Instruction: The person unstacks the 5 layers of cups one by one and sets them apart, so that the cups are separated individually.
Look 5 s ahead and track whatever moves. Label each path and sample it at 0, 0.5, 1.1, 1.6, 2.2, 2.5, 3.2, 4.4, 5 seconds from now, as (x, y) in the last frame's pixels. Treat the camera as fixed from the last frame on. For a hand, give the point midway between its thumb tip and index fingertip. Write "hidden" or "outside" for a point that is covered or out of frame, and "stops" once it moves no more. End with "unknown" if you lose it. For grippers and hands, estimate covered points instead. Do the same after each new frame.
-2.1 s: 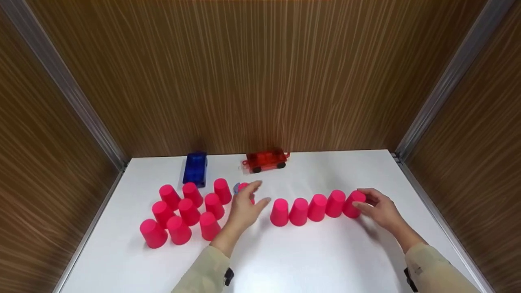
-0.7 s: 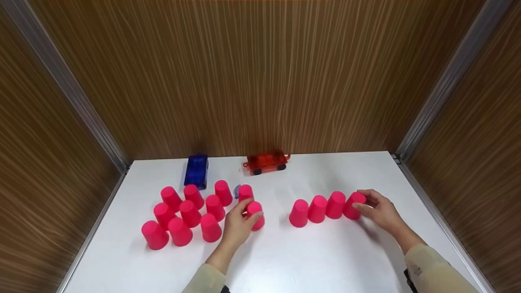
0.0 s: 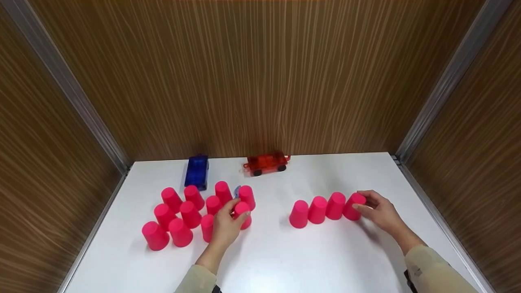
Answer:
pink plastic cup: (299, 214) (299, 214) (299, 214) (299, 214) (301, 214) (301, 215) (269, 232) (240, 236) (239, 235)
left hand: (248, 203) (248, 203) (255, 191) (303, 190) (312, 201) (311, 203) (279, 218) (248, 222) (247, 218)

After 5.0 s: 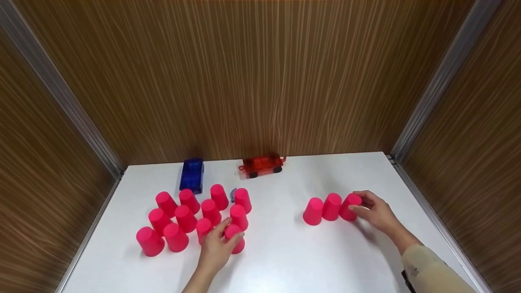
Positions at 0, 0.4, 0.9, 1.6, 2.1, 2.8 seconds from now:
pink plastic cup: (313, 211) (313, 211) (313, 211) (315, 211) (291, 205) (271, 198)
left hand: (243, 222) (248, 207) (299, 186) (323, 199) (298, 193) (281, 187)

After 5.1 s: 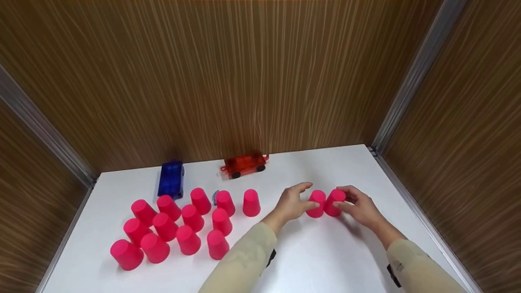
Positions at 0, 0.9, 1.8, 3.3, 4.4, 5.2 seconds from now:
pink plastic cup: (316, 203) (309, 210) (273, 224) (257, 243) stops
pink plastic cup: (335, 203) (334, 203) (333, 203) (327, 205) (280, 214) (271, 216)
left hand: (320, 191) (319, 200) (283, 214) (265, 235) stops
right hand: (340, 194) (340, 194) (340, 194) (333, 196) (283, 204) (273, 206)

